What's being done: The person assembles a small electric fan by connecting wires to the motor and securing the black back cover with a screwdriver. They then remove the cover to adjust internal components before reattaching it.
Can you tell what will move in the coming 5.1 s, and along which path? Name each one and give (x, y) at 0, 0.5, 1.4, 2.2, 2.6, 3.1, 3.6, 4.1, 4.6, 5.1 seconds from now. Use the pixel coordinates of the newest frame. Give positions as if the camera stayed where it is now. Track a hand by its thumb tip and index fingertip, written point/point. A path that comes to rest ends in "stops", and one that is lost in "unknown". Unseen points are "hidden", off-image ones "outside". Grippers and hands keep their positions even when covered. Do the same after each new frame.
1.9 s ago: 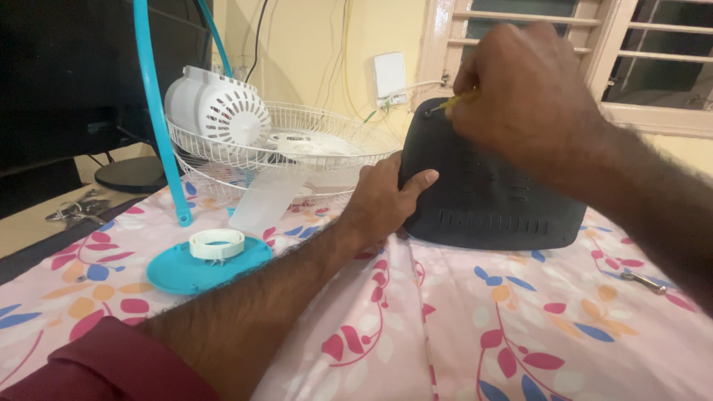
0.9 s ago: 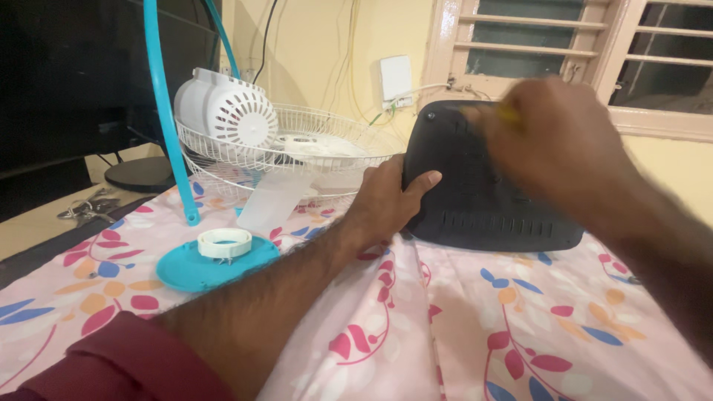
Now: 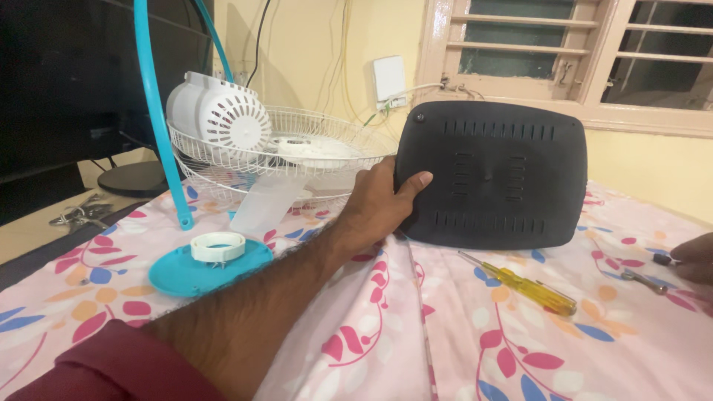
black fan base with vented cover: (491, 175) (488, 176) (477, 156) (482, 162) (483, 164) stops
small black rubber foot with screw: (662, 260) (617, 209) (571, 204) (569, 215) (569, 220) (569, 224) (566, 224) (568, 225) (567, 222) (565, 227)
left hand: (429, 175)/(412, 176) (422, 171)/(405, 169) (408, 154)/(401, 168) (414, 158)/(405, 170) (416, 158)/(402, 169) (415, 159)/(402, 169) (417, 159)/(402, 165) (423, 160)/(406, 165) (422, 159)/(409, 165) (423, 159)/(411, 159)
right hand: (644, 274)/(645, 281) (616, 205)/(616, 210) (576, 213)/(581, 208) (584, 218)/(578, 215) (579, 238)/(579, 227) (583, 234)/(581, 224) (575, 223)/(572, 229) (582, 223)/(576, 228) (587, 220)/(575, 223) (574, 215)/(563, 221)

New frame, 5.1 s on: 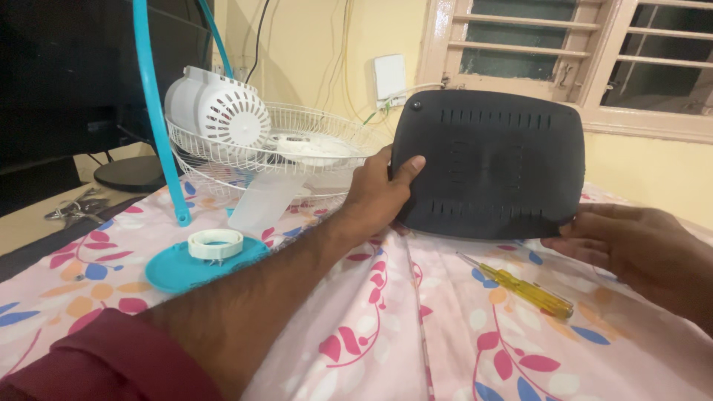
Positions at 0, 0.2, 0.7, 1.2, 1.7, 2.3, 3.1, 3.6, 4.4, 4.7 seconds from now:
yellow screwdriver: (522, 288) (522, 288) (517, 284) (585, 271) (578, 238) (576, 195) (578, 248) (561, 251) (557, 249) (555, 247)
small black rubber foot with screw: (564, 227) (557, 232) (554, 234) (551, 236) (553, 239) (537, 230) (536, 228) (542, 226) stops
right hand: (573, 215)/(561, 221) (562, 249)/(557, 235) (533, 285)/(549, 277) (595, 292)/(596, 290) (585, 265)/(603, 262) (567, 199)/(581, 191) (586, 263)/(586, 260) (572, 265)/(572, 265) (565, 260)/(569, 263) (566, 256)/(571, 264)

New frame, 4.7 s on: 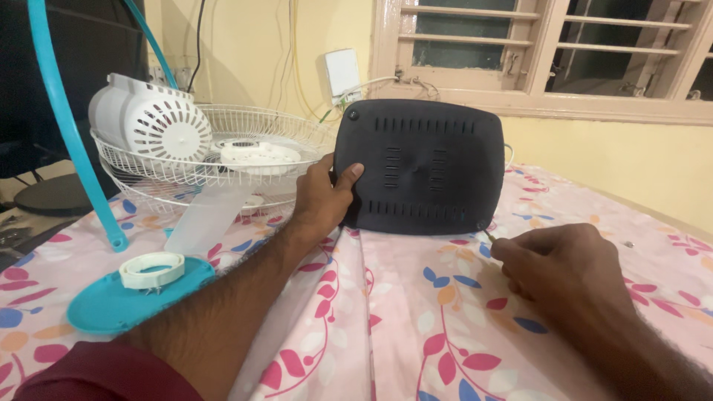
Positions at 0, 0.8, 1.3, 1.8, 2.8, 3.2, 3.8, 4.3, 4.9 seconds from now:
yellow screwdriver: (495, 243) (497, 242) (506, 242) (502, 229) (500, 231) (506, 232) (512, 242) (510, 233) (498, 231)
left hand: (359, 165)/(348, 164) (360, 167)/(348, 168) (367, 167)/(355, 164) (367, 166)/(358, 166) (370, 167)/(359, 163) (370, 167)/(359, 155) (396, 216)/(402, 137) (383, 226)/(377, 138) (385, 222)/(388, 134)
right hand: (500, 253)/(507, 259) (507, 251)/(516, 253) (498, 246)/(527, 252) (511, 231)/(536, 246) (508, 237)/(530, 251) (509, 225)/(532, 243) (509, 251)/(537, 250) (502, 242)/(521, 237) (504, 236)/(527, 248)

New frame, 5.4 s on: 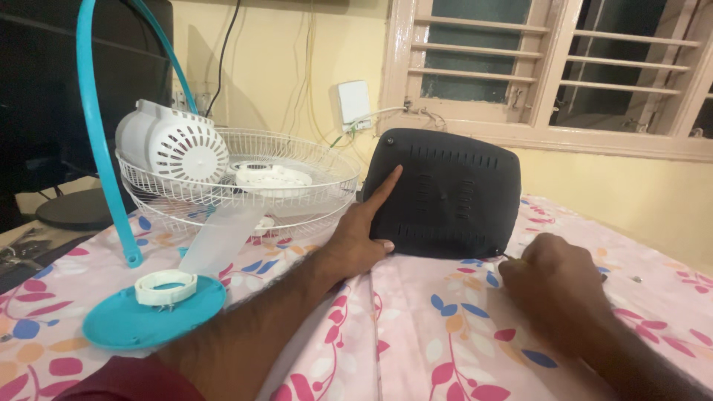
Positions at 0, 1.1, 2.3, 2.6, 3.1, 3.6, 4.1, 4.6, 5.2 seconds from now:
left hand: (393, 246)/(400, 163) (392, 250)/(403, 167) (404, 213)/(408, 144) (437, 194)/(441, 115) (403, 201)/(430, 129) (399, 196)/(430, 128) (389, 201)/(430, 138) (392, 201)/(408, 133) (388, 209)/(380, 213)
right hand: (509, 269)/(526, 278) (513, 255)/(547, 278) (514, 279)/(525, 283) (511, 279)/(520, 280) (516, 274)/(523, 270) (517, 262)/(525, 287) (513, 266)/(514, 270) (519, 273)/(522, 273) (525, 278)/(524, 278)

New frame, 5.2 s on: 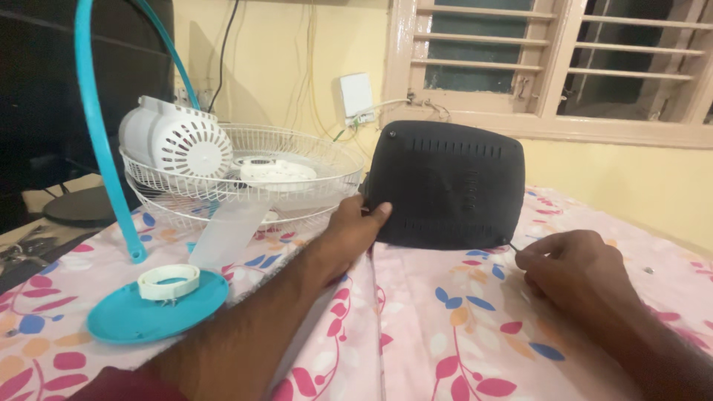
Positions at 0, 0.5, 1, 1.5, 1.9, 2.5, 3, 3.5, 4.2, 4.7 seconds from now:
black fan base with vented cover: (444, 186) (443, 186) (444, 199) (439, 212) (433, 203) (447, 213) (445, 215) (440, 215) stops
yellow screwdriver: (517, 252) (517, 251) (548, 290) (574, 313) (559, 303) (559, 317) (556, 313) (577, 320) (549, 293) (552, 197)
small black rubber foot with screw: (506, 241) (506, 242) (516, 273) (524, 285) (519, 267) (527, 291) (523, 300) (532, 285) (529, 281) hidden
left hand: (389, 203)/(381, 207) (381, 207)/(383, 212) (365, 215)/(357, 222) (354, 166)/(326, 132) (426, 184)/(399, 111) (425, 148)/(422, 119) (432, 121)/(427, 123) (413, 136)/(407, 127) stops
right hand: (529, 269)/(529, 269) (532, 273)/(527, 257) (563, 305)/(565, 303) (578, 320)/(584, 309) (567, 323)/(577, 318) (564, 329)/(581, 328) (564, 330)/(578, 325) (575, 330)/(598, 321) (563, 307)/(587, 313) (557, 203)/(546, 216)

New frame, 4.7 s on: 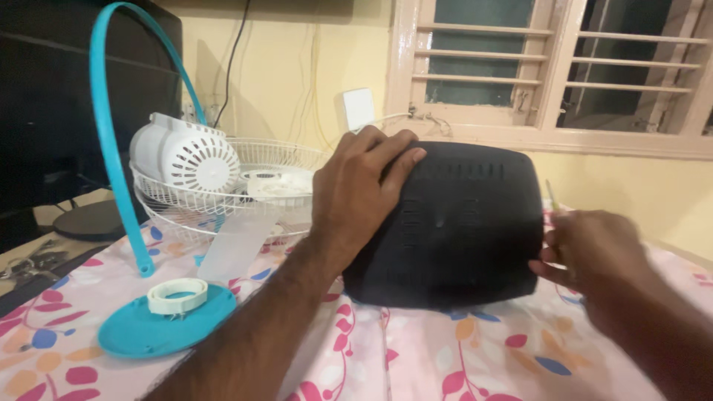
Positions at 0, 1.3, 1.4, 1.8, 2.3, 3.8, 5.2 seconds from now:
yellow screwdriver: (556, 212) (570, 227) (594, 226) (549, 227) (556, 299) hidden (571, 311)
right hand: (561, 218)/(550, 231) (572, 202)/(566, 201) (609, 206)/(594, 197) (565, 252)/(573, 243) (566, 311)/(578, 311) (562, 298)/(578, 317) (549, 295)/(543, 312)

